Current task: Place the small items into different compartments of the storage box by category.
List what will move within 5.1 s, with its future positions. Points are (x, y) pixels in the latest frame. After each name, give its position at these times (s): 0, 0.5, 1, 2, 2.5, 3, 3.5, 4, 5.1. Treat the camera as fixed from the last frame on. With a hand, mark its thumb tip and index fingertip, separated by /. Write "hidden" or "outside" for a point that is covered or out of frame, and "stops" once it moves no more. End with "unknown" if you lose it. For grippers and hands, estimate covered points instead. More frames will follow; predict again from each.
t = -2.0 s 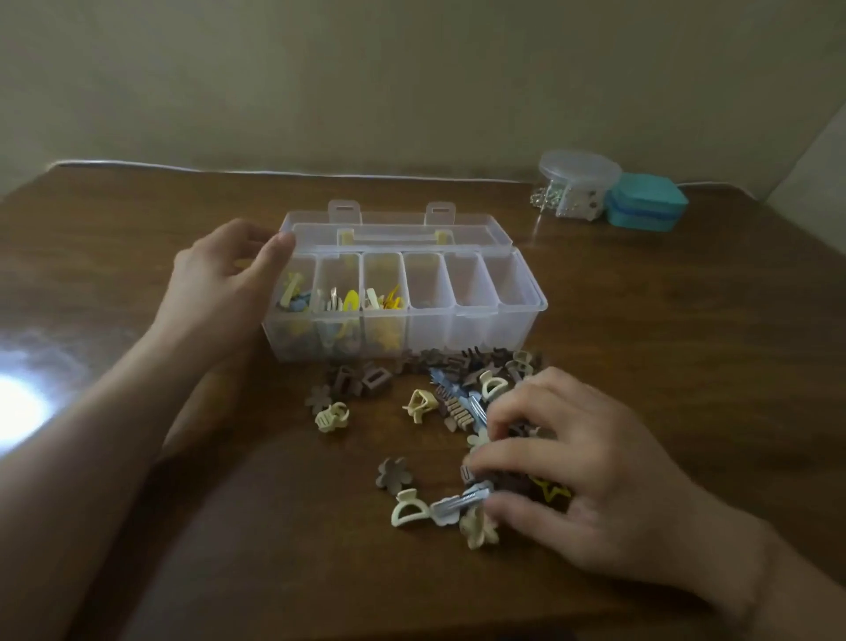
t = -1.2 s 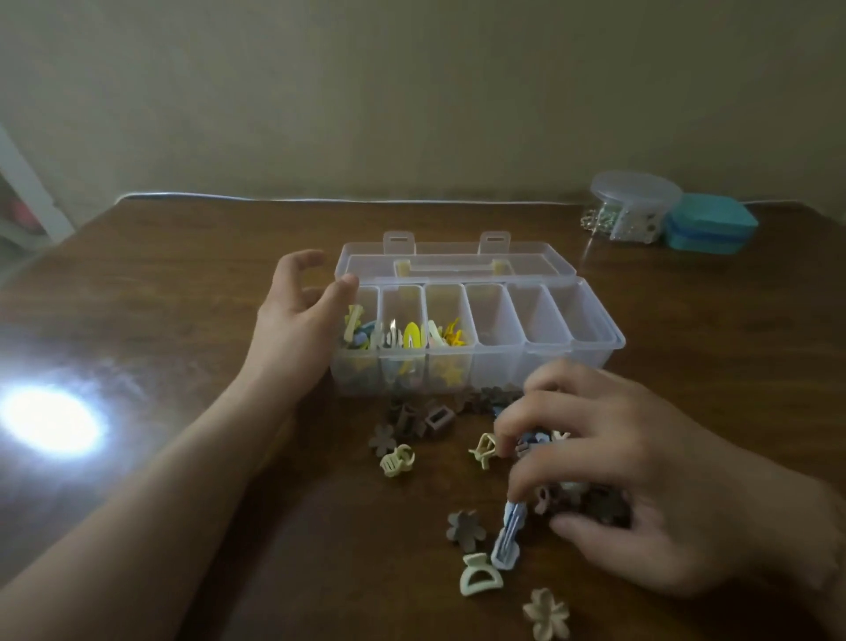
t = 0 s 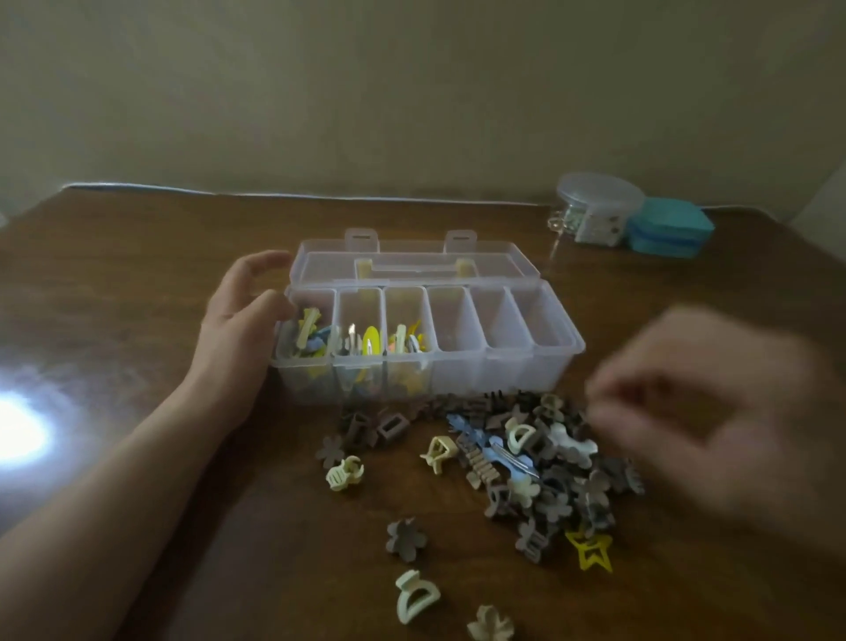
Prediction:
yellow star hair clip: (591, 550) (591, 578) (474, 371) (400, 320) stops
blue hair clip: (465, 430) (465, 430) (465, 430) (442, 430) (390, 330) (397, 333) stops
light blue alligator hair clip: (512, 460) (512, 460) (512, 460) (512, 460) (512, 460) (486, 449) (355, 303) (349, 338) (349, 338)
white hair clip: (572, 445) (572, 445) (572, 445) (572, 445) (572, 445) (572, 445) (572, 445) (572, 445) (532, 392)
right hand: (581, 402)/(582, 393) outside/(590, 627) (509, 368)/(500, 359) (425, 427)/(444, 424) (372, 301)/(393, 317) (460, 458)/(479, 439) (340, 302)/(360, 320) (509, 342)/(497, 338) (529, 411)/(533, 399)

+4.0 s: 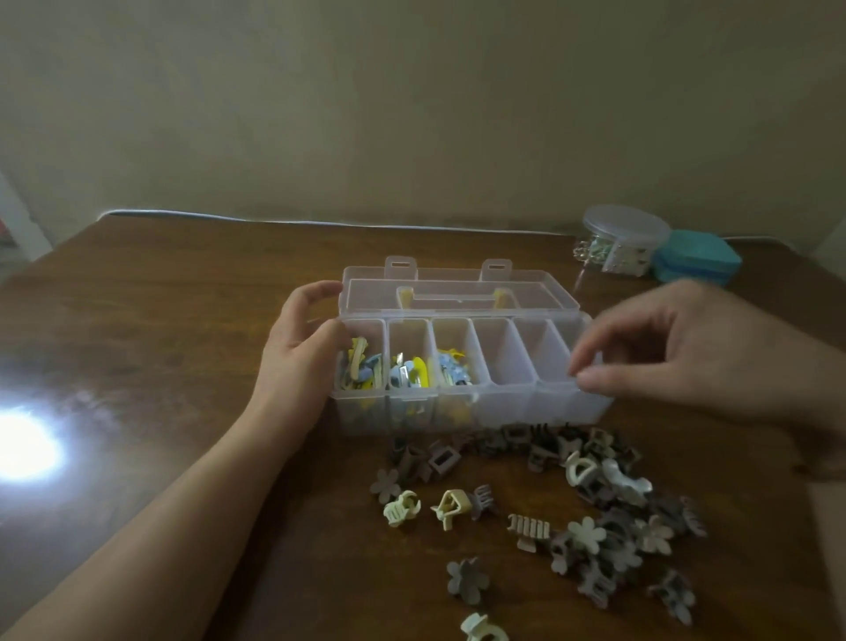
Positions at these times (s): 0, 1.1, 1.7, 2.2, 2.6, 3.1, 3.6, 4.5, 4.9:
white hair clip: (627, 481) (590, 431) (402, 368) stops
small cream claw clip: (580, 468) (580, 468) (580, 468) (577, 472) (569, 479) (511, 376) hidden hidden hidden
dark square claw clip: (517, 435) (517, 435) (517, 435) (517, 435) (517, 435) (517, 435) (517, 435) (510, 460) (505, 414)
right hand: (581, 384)/(564, 379) (594, 451)/(597, 439) (394, 337)/(420, 350) (550, 460)/(532, 433) (543, 463)/(523, 450) (516, 363)/(507, 366) (515, 437)/(485, 395) (482, 473)/(492, 441) (516, 423)/(503, 420)

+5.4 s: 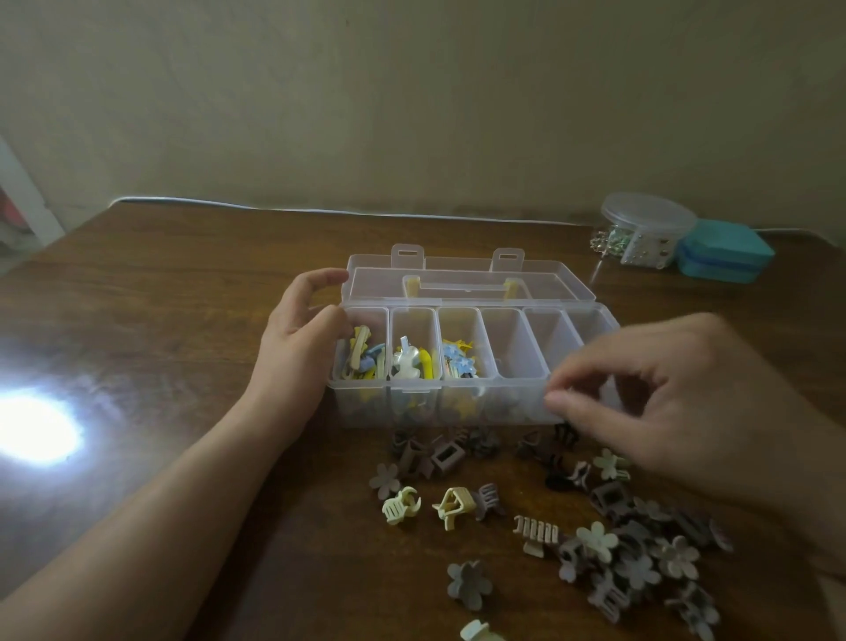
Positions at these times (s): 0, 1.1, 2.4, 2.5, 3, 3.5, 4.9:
black claw clip: (566, 434) hidden (570, 433) (571, 437) (514, 351) (503, 364) hidden
dark brown claw clip: (482, 443) (482, 443) (482, 443) (482, 443) (482, 443) (480, 443) (524, 349)
right hand: (548, 398)/(533, 399) (535, 437)/(527, 420) (535, 446)/(510, 403) (520, 443)/(505, 402) (515, 381)/(497, 338) (472, 469)/(454, 432) (526, 360)/(520, 341)

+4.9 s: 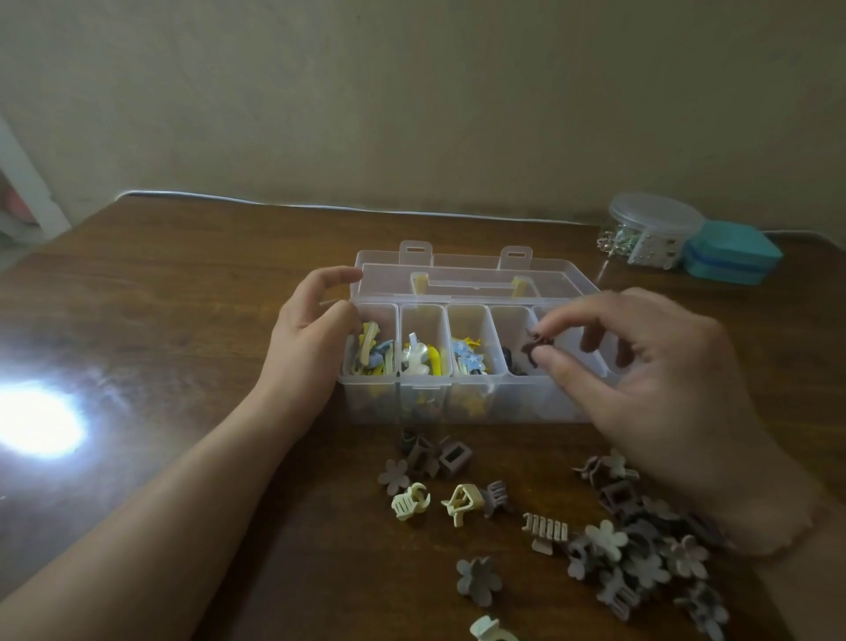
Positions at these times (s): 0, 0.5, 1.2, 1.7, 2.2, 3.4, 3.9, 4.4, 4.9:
taupe rectangular claw clip: (455, 456) (453, 457) (519, 359) (517, 361) hidden hidden hidden hidden hidden
brown claw clip: (423, 459) (423, 459) (423, 459) (466, 395) (518, 320) (511, 345) hidden hidden hidden
pale yellow angular claw clip: (463, 501) (463, 501) (463, 501) (463, 501) (463, 501) (517, 368) stops
cream round claw clip: (410, 501) (410, 501) (410, 501) (410, 501) (410, 501) (410, 501) (410, 501) (493, 416) (567, 339)
left hand: (362, 314)/(368, 271) (354, 322)/(369, 273) (356, 318)/(367, 274) (355, 321)/(369, 271) (356, 316)/(366, 271) (354, 323)/(368, 274) (356, 322)/(369, 273) (356, 324)/(370, 274) (331, 321)/(350, 265)
right hand: (538, 358)/(531, 338) (465, 457)/(439, 438) (531, 356)/(529, 353) (418, 490)/(387, 449) (520, 361)/(498, 303) (530, 346)/(527, 349) (459, 474)/(440, 450) (451, 497)/(426, 505) (557, 349)/(552, 329)

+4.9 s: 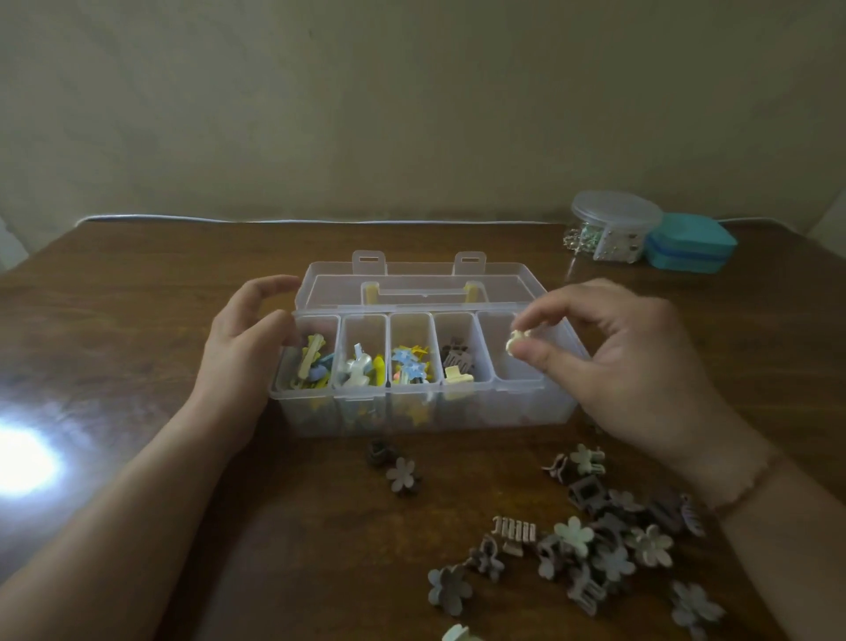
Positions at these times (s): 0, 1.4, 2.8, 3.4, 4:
beige ribbed claw clip: (514, 531) (514, 531) (513, 508) (508, 355) hidden
small gray-purple claw clip: (486, 556) (486, 556) (486, 556) (486, 556) (499, 537)
right hand: (514, 352)/(508, 332) (508, 337)/(494, 335) (488, 518)/(463, 471) (514, 353)/(502, 349) (484, 559)/(456, 513)

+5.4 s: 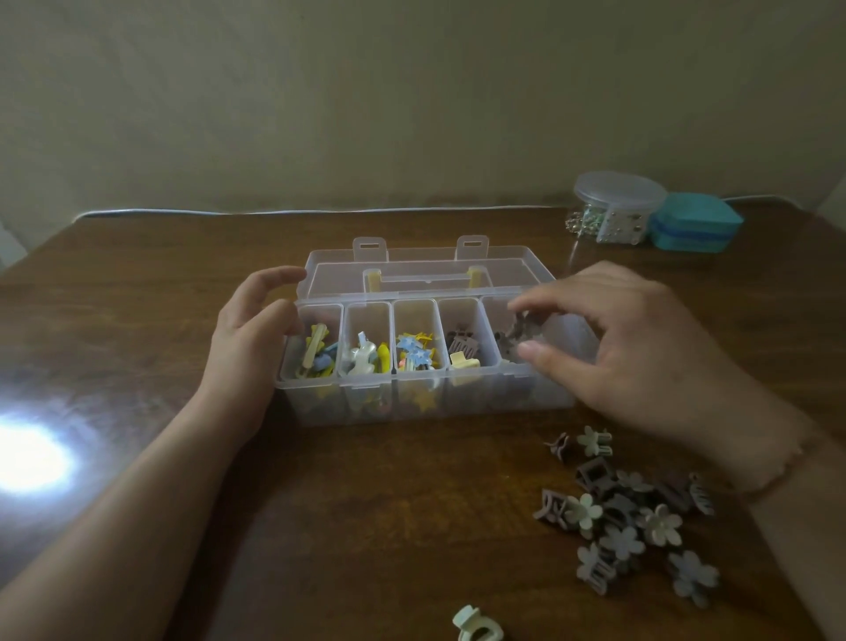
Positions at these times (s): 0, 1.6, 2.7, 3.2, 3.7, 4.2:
gray-brown flower clip: (524, 329) (509, 344) hidden hidden hidden hidden
beige flower clip: hidden outside (514, 348) (514, 348) (514, 348) hidden
taupe claw clip: (553, 508) hidden (554, 497) (512, 346) hidden hidden
pale green flower clip: (583, 511) (583, 511) (583, 511) (583, 511) (587, 499) (512, 345)
right hand: (523, 345)/(502, 302) outside (522, 522)/(486, 496) (510, 333)/(502, 339) (572, 523)/(512, 497) (516, 348)/(507, 331)

